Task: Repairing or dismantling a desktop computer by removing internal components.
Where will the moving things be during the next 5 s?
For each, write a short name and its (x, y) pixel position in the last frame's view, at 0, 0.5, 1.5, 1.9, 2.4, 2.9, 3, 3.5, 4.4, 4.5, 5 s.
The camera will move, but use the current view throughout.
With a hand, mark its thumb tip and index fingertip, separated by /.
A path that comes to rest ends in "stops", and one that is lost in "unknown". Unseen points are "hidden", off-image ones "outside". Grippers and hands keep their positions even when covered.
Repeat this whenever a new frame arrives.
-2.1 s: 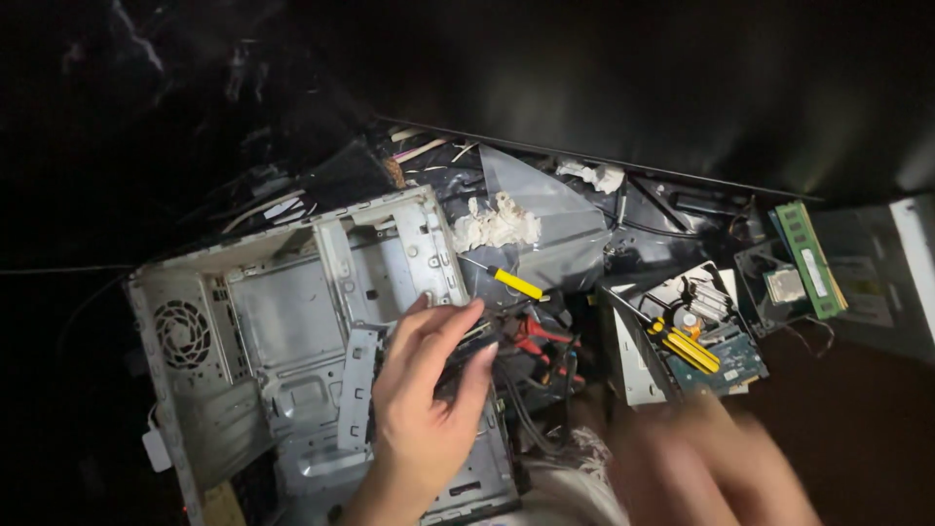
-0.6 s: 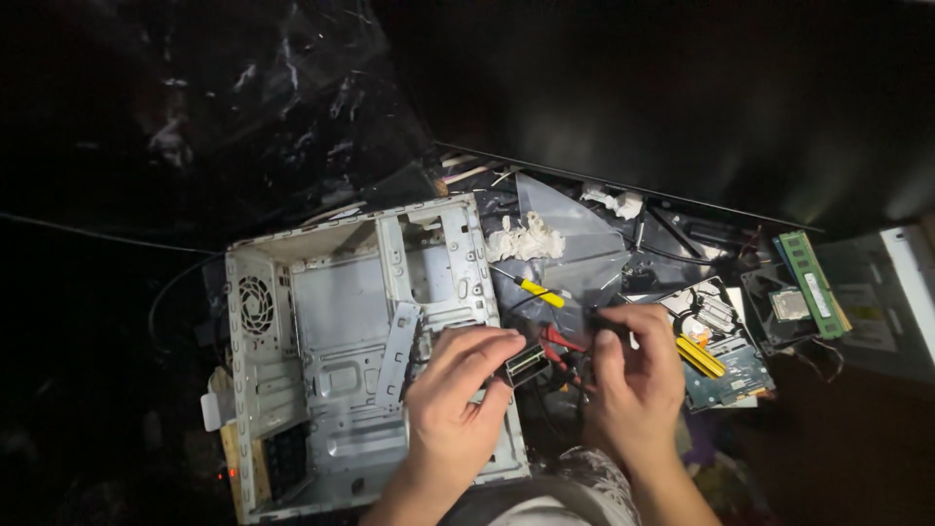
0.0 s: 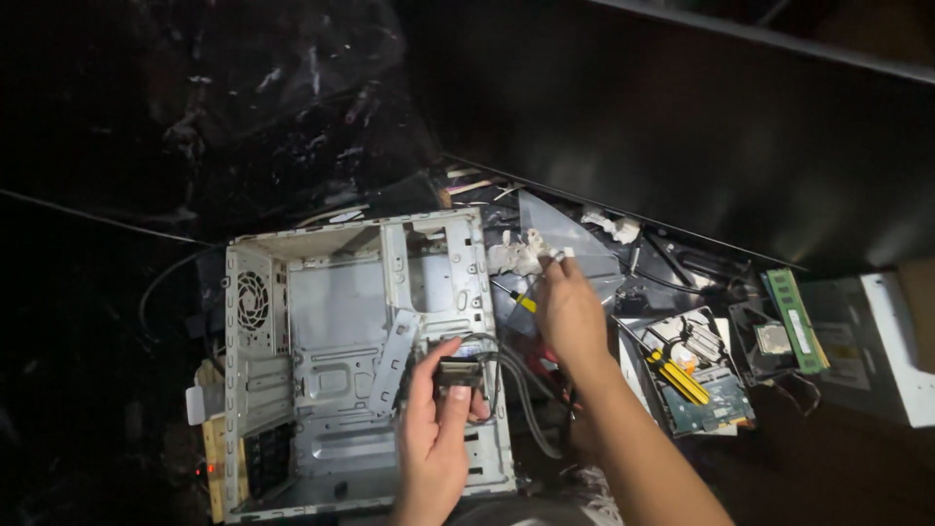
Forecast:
black USB port module with cables: (460, 373) (410, 364) (332, 391) (342, 392) (382, 400) (423, 395) (431, 396) (474, 380) (556, 247) (556, 245) (525, 241)
small yellow-handled screwdriver: (522, 300) (522, 300) (522, 300) (522, 300) (522, 300) hidden hidden hidden (692, 247) (693, 243) (641, 249)
large crumpled white tissue: (520, 254) (527, 258) (589, 234) (589, 234) (592, 237) (599, 240) (599, 240) (593, 234) (614, 256) (616, 252) (574, 251)
left hand: (464, 386)/(460, 347) (408, 378)/(411, 337) (348, 417)/(344, 348) (354, 422)/(357, 354) (394, 428)/(396, 368) (401, 407)/(429, 373) (413, 403)/(436, 374) (501, 396)/(484, 362) (589, 247)/(574, 239) (587, 245)/(572, 239) (559, 232)/(542, 228)
right hand: (544, 286)/(542, 263) (539, 265)/(541, 260) (567, 324)/(539, 282) (583, 274)/(582, 270) (614, 263)/(605, 237) (536, 295)/(534, 279) (537, 290)/(538, 270) (610, 241)/(606, 238) (661, 253)/(669, 248) (666, 253)/(677, 237) (618, 265)/(615, 260)

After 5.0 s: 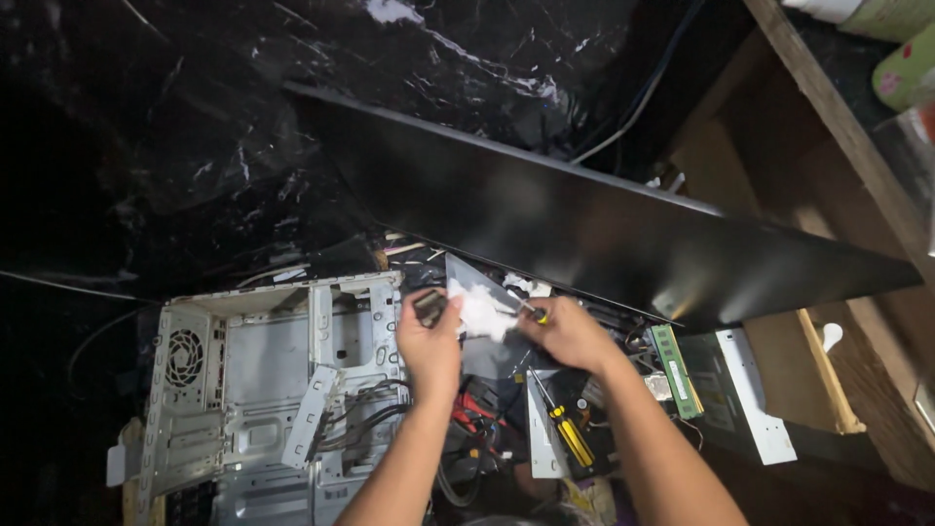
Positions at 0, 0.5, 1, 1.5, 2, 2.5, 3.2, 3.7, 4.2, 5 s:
black USB port module with cables: (430, 305) (389, 315) (441, 299) (516, 366) (470, 436) (485, 484) (518, 525) (467, 444) (444, 434) (448, 446)
small yellow-handled screwdriver: (536, 313) (551, 326) (568, 342) (589, 362) (565, 457) (597, 507) hidden hidden hidden (565, 487)
large crumpled white tissue: (484, 313) (425, 301) (476, 294) (513, 309) stops
small torn piece of white tissue: hidden hidden hidden (553, 355) (516, 427) (538, 485) (552, 485) (512, 456) (496, 432) (504, 440)
left hand: (459, 298)/(445, 293) (414, 300)/(398, 298) (462, 296)/(449, 291) (550, 369)/(537, 360) (508, 434)/(494, 433) (526, 489)/(520, 459) (540, 516)/(545, 488) (507, 452)/(500, 441) (476, 437)/(478, 416) (485, 444)/(481, 438)
right hand: (517, 326)/(516, 321) (486, 328)/(473, 317) (542, 322)/(547, 317) (556, 361)/(555, 362) (549, 444)/(530, 405) (571, 487)/(546, 457) (567, 512)/(547, 496) (534, 479)/(521, 454) (519, 458)/(506, 425) outside

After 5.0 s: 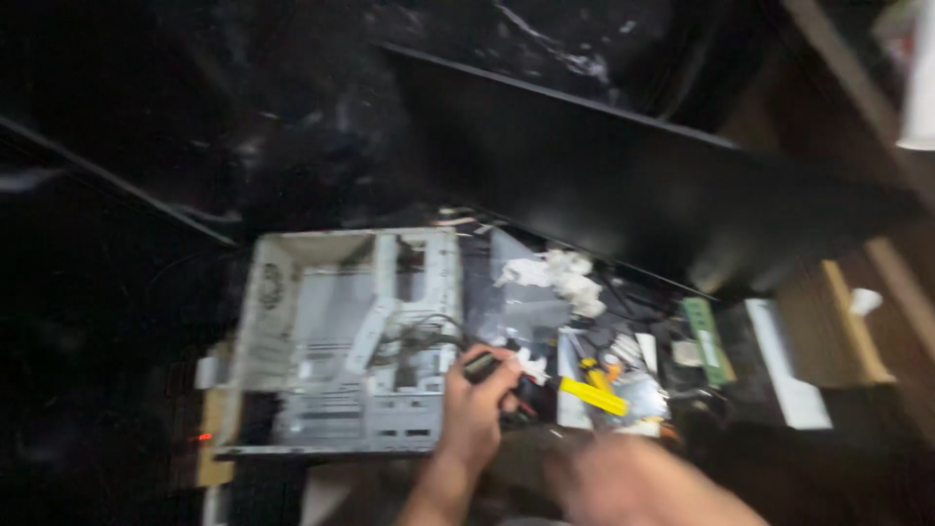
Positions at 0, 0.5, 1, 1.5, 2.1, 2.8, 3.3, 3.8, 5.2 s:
black USB port module with cables: (481, 367) (489, 370) (518, 401) (482, 400) (479, 397) (489, 408) (474, 383) (482, 375) (534, 300)
small torn piece of white tissue: (530, 367) (544, 363) (568, 380) (537, 385) (505, 398) (504, 411) (526, 402) (524, 396) (570, 308)
left hand: (514, 368)/(511, 363) (530, 359)/(524, 357) (556, 382)/(547, 370) (523, 392)/(514, 377) (499, 409)/(493, 375) (493, 425)/(494, 391) (520, 401)/(512, 383) (518, 397)/(513, 361) (561, 302)/(558, 308)

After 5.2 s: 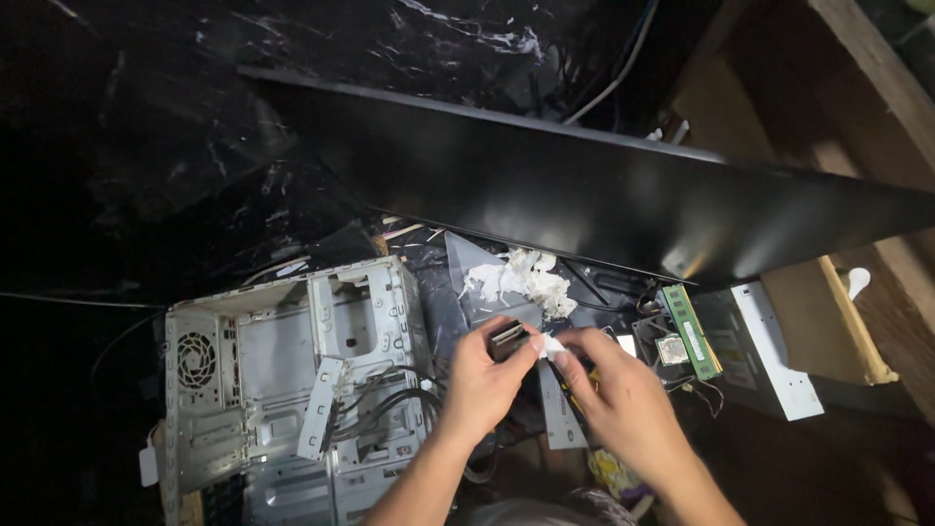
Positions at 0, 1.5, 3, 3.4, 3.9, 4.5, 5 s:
black USB port module with cables: (507, 339) (488, 455) (477, 424) (478, 429) (474, 421) stops
small yellow-handled screwdriver: hidden hidden (576, 448) (570, 445) (567, 438) (563, 431) (547, 422)
small torn piece of white tissue: (549, 346) (546, 463) (520, 418) (525, 421) (513, 414) stops
left hand: (538, 338)/(535, 342) (524, 457)/(524, 446) (519, 417)/(517, 422) (521, 419)/(515, 415) (512, 408)/(511, 402) stops
right hand: (557, 358)/(564, 343) (555, 479)/(559, 450) (535, 433)/(533, 420) (536, 437)/(540, 417) (530, 427)/(528, 413) (528, 432)/(526, 399) (551, 436)/(551, 413)

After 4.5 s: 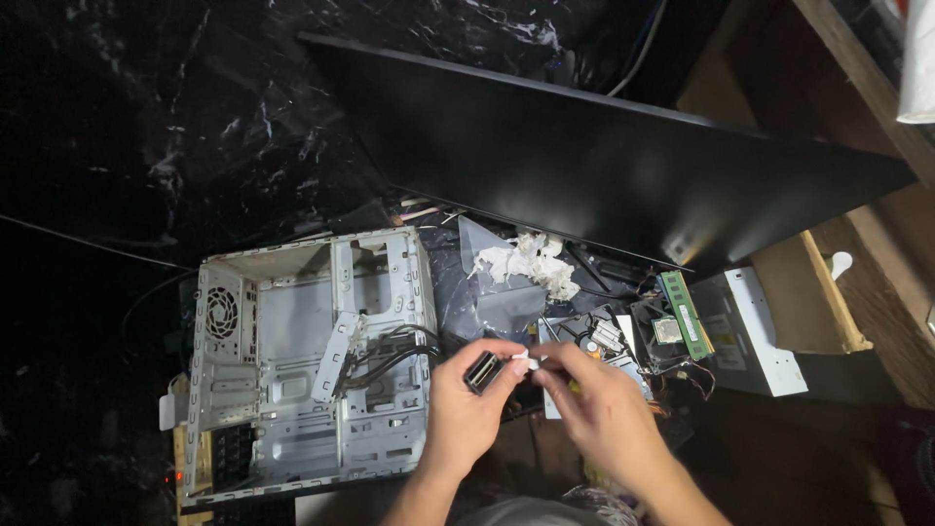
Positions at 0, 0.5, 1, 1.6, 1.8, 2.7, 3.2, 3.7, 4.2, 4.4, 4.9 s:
black USB port module with cables: (484, 371) (479, 370) (480, 389) (459, 405) (447, 406) (445, 381) (467, 382) (469, 399) (481, 398) (485, 399) (487, 382)
small yellow-handled screwdriver: (570, 381) (555, 370) (561, 396) (530, 417) (521, 416) (530, 385) (539, 392) (549, 409) (560, 417) (588, 422) (595, 416)
small torn piece of white tissue: (524, 362) (528, 363) (536, 386) (510, 403) (501, 402) (482, 362) (509, 379) (515, 394) hidden hidden hidden
left hand: (522, 362)/(520, 351) (524, 366)/(523, 358) (526, 385)/(527, 377) (504, 401)/(504, 394) (496, 401)/(498, 392) (486, 369)/(483, 360) (509, 371)/(508, 365) (512, 385)/(508, 376) (521, 387)/(519, 383) (525, 387)/(524, 383) (529, 375)/(526, 369)
right hand: (537, 381)/(536, 351) (559, 383)/(560, 362) (562, 405)/(565, 386) (537, 435)/(535, 413) (530, 431)/(525, 404) (521, 407)/(495, 354) (537, 409)/(543, 391) (545, 428)/(551, 409) (557, 436)/(562, 414) (578, 443)/(566, 408) (584, 427)/(577, 403)

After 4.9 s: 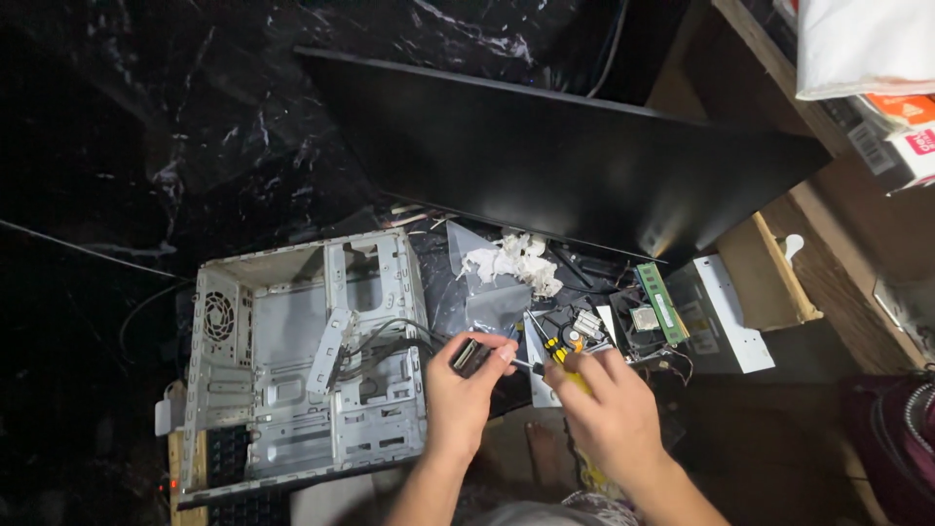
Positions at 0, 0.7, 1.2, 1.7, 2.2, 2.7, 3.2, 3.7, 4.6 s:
black USB port module with cables: (469, 357) (471, 286) (483, 307) (472, 330) (476, 356) (487, 369) (492, 365) (474, 336) (499, 312)
small yellow-handled screwdriver: (567, 377) (575, 337) (555, 319) (544, 331) (540, 349) (556, 366) (588, 360) (577, 351) (623, 346)
small torn piece of white tissue: hidden (523, 313) (499, 297) (487, 320) (485, 346) (503, 361) (525, 351) (511, 340) (545, 323)
left hand: (508, 348)/(506, 343) (504, 276)/(503, 278) (518, 302)/(507, 292) (503, 334)/(499, 316) (498, 364)/(497, 348) (509, 376)/(508, 358) (522, 374)/(514, 364) (518, 356)/(512, 338) (535, 323)/(520, 301)
right hand: (558, 389)/(549, 365) (566, 350)/(573, 327) (555, 339)/(562, 301) (548, 352)/(546, 312) (547, 372)/(536, 335) (560, 394)/(552, 357) (583, 378)/(583, 357) (576, 359)/(574, 339) (622, 351)/(633, 334)

